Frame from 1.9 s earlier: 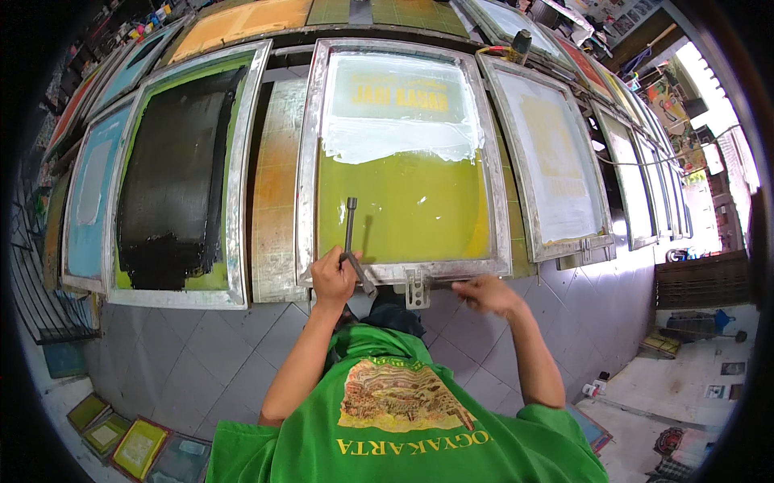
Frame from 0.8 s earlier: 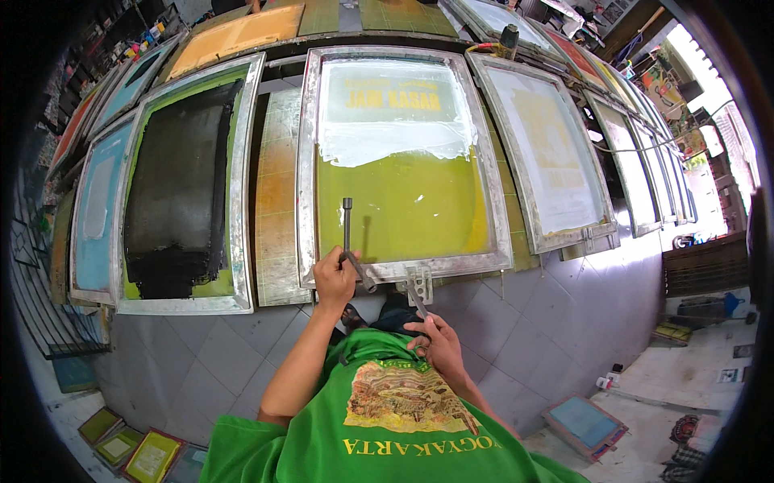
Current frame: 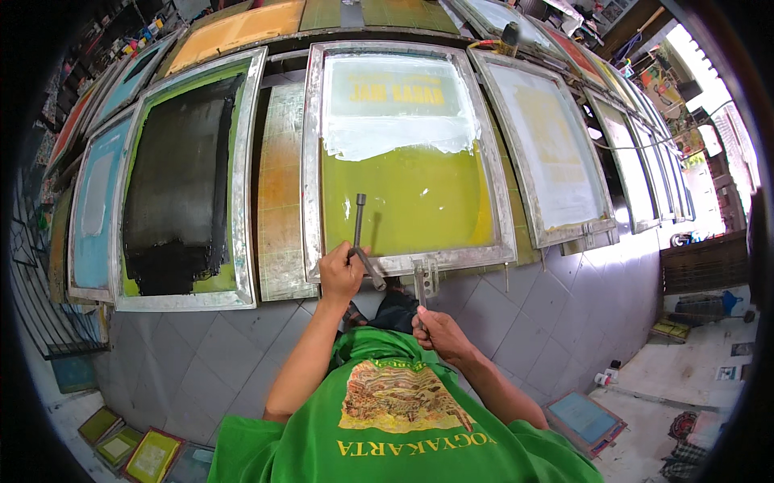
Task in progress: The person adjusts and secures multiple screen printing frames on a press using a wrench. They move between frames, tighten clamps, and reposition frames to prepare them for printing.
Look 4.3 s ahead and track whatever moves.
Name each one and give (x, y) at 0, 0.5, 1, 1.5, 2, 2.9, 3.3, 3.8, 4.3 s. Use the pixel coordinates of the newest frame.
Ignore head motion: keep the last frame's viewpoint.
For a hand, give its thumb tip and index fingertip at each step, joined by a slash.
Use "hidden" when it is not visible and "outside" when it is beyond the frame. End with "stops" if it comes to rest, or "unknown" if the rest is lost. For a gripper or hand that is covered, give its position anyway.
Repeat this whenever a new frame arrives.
Y-shaped socket wrench: (357, 248) (360, 243) (416, 285) (419, 282) (422, 276) (426, 269) (428, 264) (425, 268) (417, 265)
flat metal spanner: (421, 293) (440, 248) (445, 273) (444, 273) (443, 269) (452, 266) (455, 269) (443, 272) (441, 269)
left hand: (359, 247)/(351, 260) (368, 242)/(353, 256) (422, 274)/(411, 276) (417, 282)/(423, 267) (417, 279)/(423, 260) (423, 274)/(419, 259) (428, 268)/(418, 257) (422, 274)/(419, 263) (420, 269)/(408, 263)
right hand: (421, 308)/(416, 326) (448, 234)/(454, 247) (437, 274)/(446, 272) (436, 273)/(445, 271) (437, 270)/(441, 262) (436, 265)/(447, 261) (440, 268)/(449, 263) (435, 273)/(439, 264) (430, 272)/(440, 263)

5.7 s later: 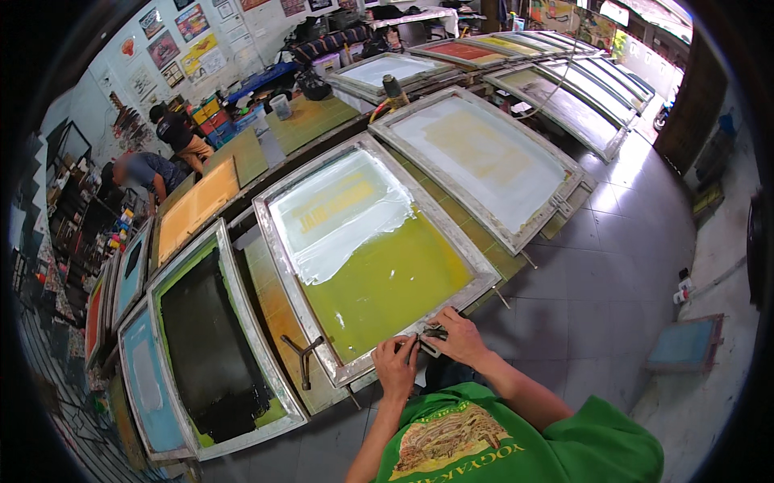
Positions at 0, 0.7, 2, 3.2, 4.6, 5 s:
flat metal spanner: (434, 332) (433, 337) (440, 331) (439, 331) (461, 341) (454, 336)
left hand: (418, 346)/(414, 338) (422, 340)/(414, 339) (420, 340)/(415, 336) (422, 343)/(419, 333) (408, 365)/(419, 365) (416, 349)/(426, 359)
right hand: (432, 340)/(432, 325) (443, 342)/(433, 328) (445, 334)/(437, 325) (442, 335)/(438, 325) (452, 346)/(463, 345) (440, 345)/(452, 353)

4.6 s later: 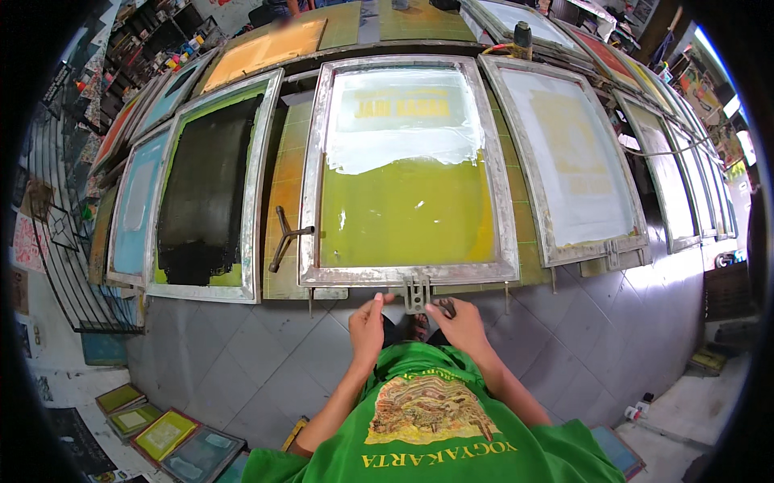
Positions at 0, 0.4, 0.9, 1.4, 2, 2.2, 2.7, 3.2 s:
flat metal spanner: (444, 308) (440, 300) (424, 283) (420, 270) (520, 270) (538, 273) (410, 284) (402, 277)
slotted metal bracket: (416, 295) (420, 288) (361, 244) (361, 242) (362, 243) (351, 243) (371, 270) (355, 240)
left hand: (381, 298)/(391, 304) (398, 288)/(400, 303) (362, 247)/(361, 261) (361, 242)/(357, 258) (361, 245)/(356, 261) (344, 240)/(355, 257) (354, 257)/(370, 270) (352, 239)/(353, 248)
right hand: (432, 308)/(442, 313) (422, 300)/(428, 314) (420, 286)/(432, 281) (422, 279)/(432, 278) (517, 272)/(522, 277) (520, 271)/(518, 278) (403, 299)/(411, 285) (405, 286)/(416, 280)

